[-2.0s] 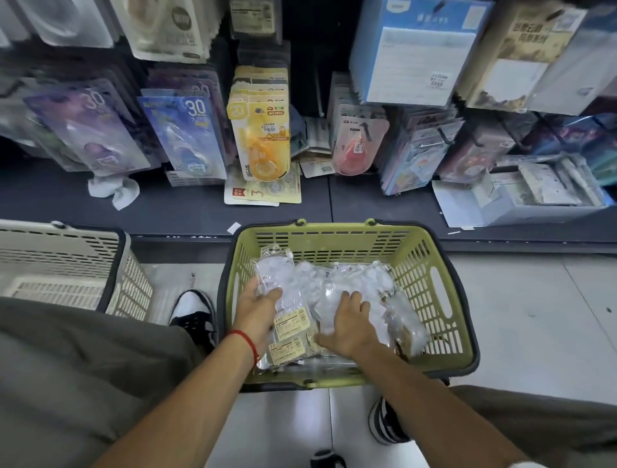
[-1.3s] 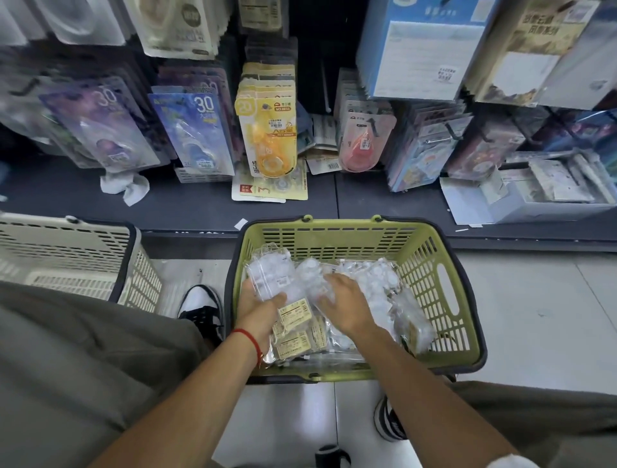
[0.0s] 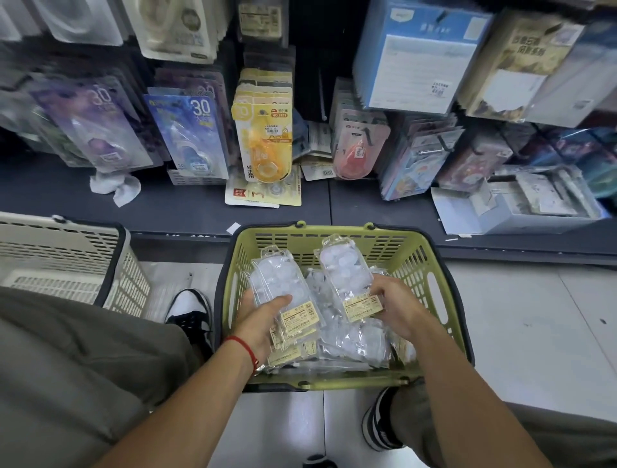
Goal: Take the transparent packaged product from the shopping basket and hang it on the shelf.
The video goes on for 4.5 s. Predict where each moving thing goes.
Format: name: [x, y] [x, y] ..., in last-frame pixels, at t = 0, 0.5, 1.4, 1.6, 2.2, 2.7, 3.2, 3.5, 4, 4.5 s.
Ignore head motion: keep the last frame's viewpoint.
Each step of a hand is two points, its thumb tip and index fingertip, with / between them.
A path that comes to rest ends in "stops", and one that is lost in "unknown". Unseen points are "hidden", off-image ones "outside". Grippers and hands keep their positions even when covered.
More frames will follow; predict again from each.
stack of clear correction tape packs: [285, 299] [266, 218] outside outside outside outside outside outside [218, 2] outside
clear correction tape pack: [347, 278] [291, 199] outside outside hidden hidden hidden hidden hidden hidden
left hand: [293, 297]/[273, 284] [283, 229]/[271, 206] outside [151, 5]/outside outside outside [175, 13]/outside [164, 12]/outside [218, 59]/outside [223, 47]/outside
right hand: [369, 296]/[360, 290] [291, 210]/[304, 211] outside [269, 21]/outside outside [254, 2]/outside outside outside [243, 17]/[245, 18] outside

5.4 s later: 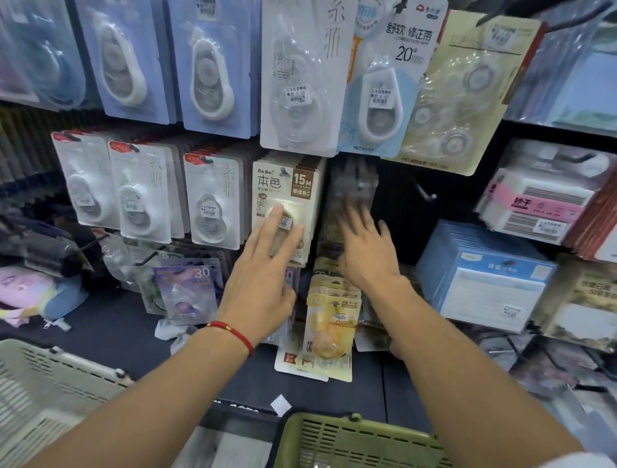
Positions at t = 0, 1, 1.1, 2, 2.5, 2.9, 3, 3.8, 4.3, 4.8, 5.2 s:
stack of clear correction tape packs: hidden hidden hidden outside outside outside outside outside outside [360, 449] [339, 318]
clear correction tape pack: hidden hidden hidden hidden hidden hidden hidden outside outside [395, 448] [398, 314]
left hand: [282, 285]/[299, 222] outside outside outside outside outside outside outside outside outside/[339, 433] [359, 331]/[316, 290]
right hand: [344, 251]/[338, 205] outside outside outside outside outside outside outside outside [395, 448]/[387, 441] [396, 308]/[397, 308]

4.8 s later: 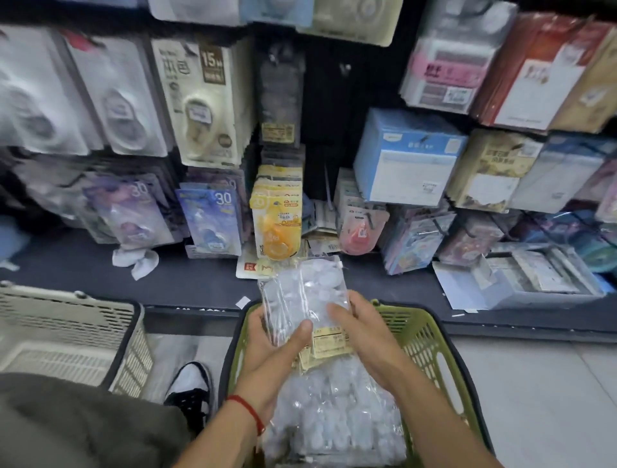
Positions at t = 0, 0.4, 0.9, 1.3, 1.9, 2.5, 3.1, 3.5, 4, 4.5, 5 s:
stack of clear correction tape packs: [301, 309] [262, 196] [171, 135] [169, 133] [173, 133] [203, 142] [172, 131] [197, 145] [194, 147] [181, 139] [207, 150]
clear correction tape pack: [326, 301] [309, 180] [280, 127] [274, 119] [277, 127] [269, 87] hidden hidden hidden hidden hidden
clear correction tape pack: hidden hidden hidden hidden hidden [230, 132] [273, 126] [259, 74] hidden hidden hidden
clear correction tape pack: hidden hidden hidden hidden hidden hidden hidden hidden [264, 126] [265, 123] [259, 66]
left hand: [314, 327]/[284, 302] [274, 199]/[240, 175] [176, 134]/[129, 104] [179, 133]/[123, 99] [179, 127]/[126, 96] [204, 119]/[169, 116] [172, 118]/[129, 102] [205, 137]/[166, 117] [187, 123]/[164, 114] [170, 117]/[149, 108] [210, 137]/[182, 121]
right hand: [330, 304]/[325, 302] [313, 181]/[314, 180] [292, 126]/[287, 122] [286, 118]/[280, 119] [291, 125]/[284, 131] [248, 142]/[245, 143] [279, 125]/[281, 138] [240, 137]/[246, 133] [280, 119]/[277, 121] [284, 111]/[279, 116] [231, 146]/[236, 151]

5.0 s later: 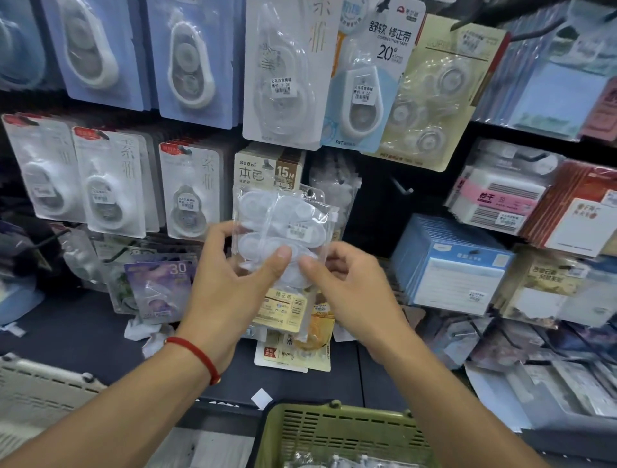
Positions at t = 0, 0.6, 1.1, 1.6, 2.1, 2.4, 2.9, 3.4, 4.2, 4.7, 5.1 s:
stack of clear correction tape packs: [275, 256] [255, 243] [303, 251] [335, 238] [328, 212] [325, 204] [339, 259] stops
clear correction tape pack: [295, 261] [335, 239] [341, 199] hidden hidden hidden hidden hidden hidden hidden hidden
left hand: [288, 251]/[257, 229] [262, 239]/[238, 218] [294, 265]/[290, 224] [305, 269]/[300, 221] [267, 269]/[278, 216] [263, 280]/[278, 215] [281, 382]/[304, 366] outside outside outside outside
right hand: [301, 255]/[302, 259] [349, 225]/[343, 231] [321, 244]/[317, 252] [356, 224]/[345, 237] [321, 262]/[313, 226] [330, 252]/[313, 208] [361, 352]/[352, 356] outside outside outside outside

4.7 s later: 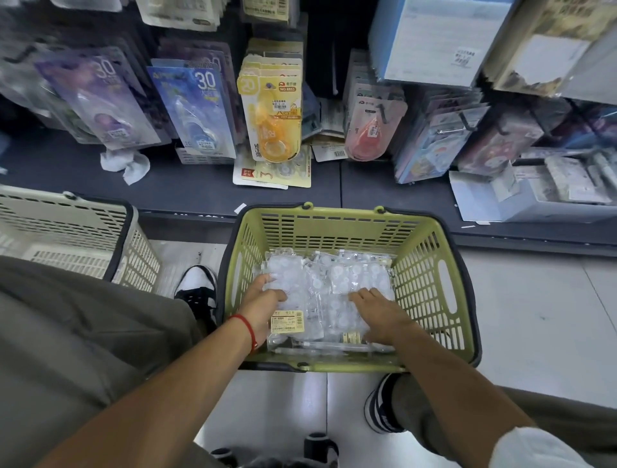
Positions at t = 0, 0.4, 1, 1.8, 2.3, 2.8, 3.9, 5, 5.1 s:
stack of clear correction tape packs: [287, 292] [298, 289] [282, 287] [312, 301] [296, 294] [300, 254] outside [173, 8] [167, 2]
clear correction tape pack: hidden hidden hidden hidden [381, 314] [344, 232] outside hidden hidden
left hand: [284, 299]/[282, 278] [313, 287]/[293, 271] [286, 291]/[274, 271] [322, 295]/[292, 265] [304, 289]/[278, 265] [314, 261]/[275, 235] outside outside outside
right hand: [366, 334]/[351, 293] [343, 295]/[344, 293] [380, 300]/[359, 268] [322, 266]/[326, 244] [381, 313]/[391, 304] [345, 233]/[338, 224] outside outside outside

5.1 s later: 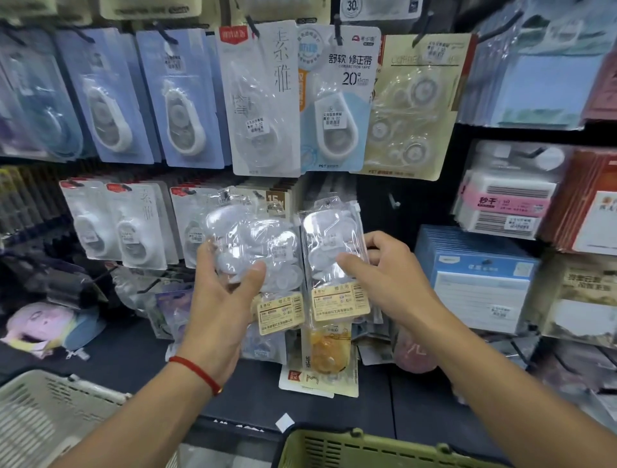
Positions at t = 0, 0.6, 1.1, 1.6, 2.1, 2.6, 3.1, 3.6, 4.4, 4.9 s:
stack of clear correction tape packs: [258, 262] [276, 262] [251, 262] [298, 272] [322, 259] [326, 230] [325, 248] stops
clear correction tape pack: [335, 261] [336, 212] hidden hidden hidden hidden hidden hidden hidden hidden
clear correction tape pack: hidden [308, 275] [328, 264] [339, 221] hidden hidden hidden hidden hidden hidden
left hand: [261, 259]/[225, 227] [289, 272]/[269, 244] [266, 266]/[241, 236] [305, 288]/[285, 245] [297, 293]/[294, 254] [285, 303]/[284, 247] [295, 408]/[313, 382] outside outside outside
right hand: [337, 250]/[345, 249] [308, 279]/[315, 276] [333, 259]/[343, 261] [309, 276]/[316, 277] [337, 257]/[344, 267] [341, 292]/[314, 248] [366, 393]/[354, 382] outside outside outside

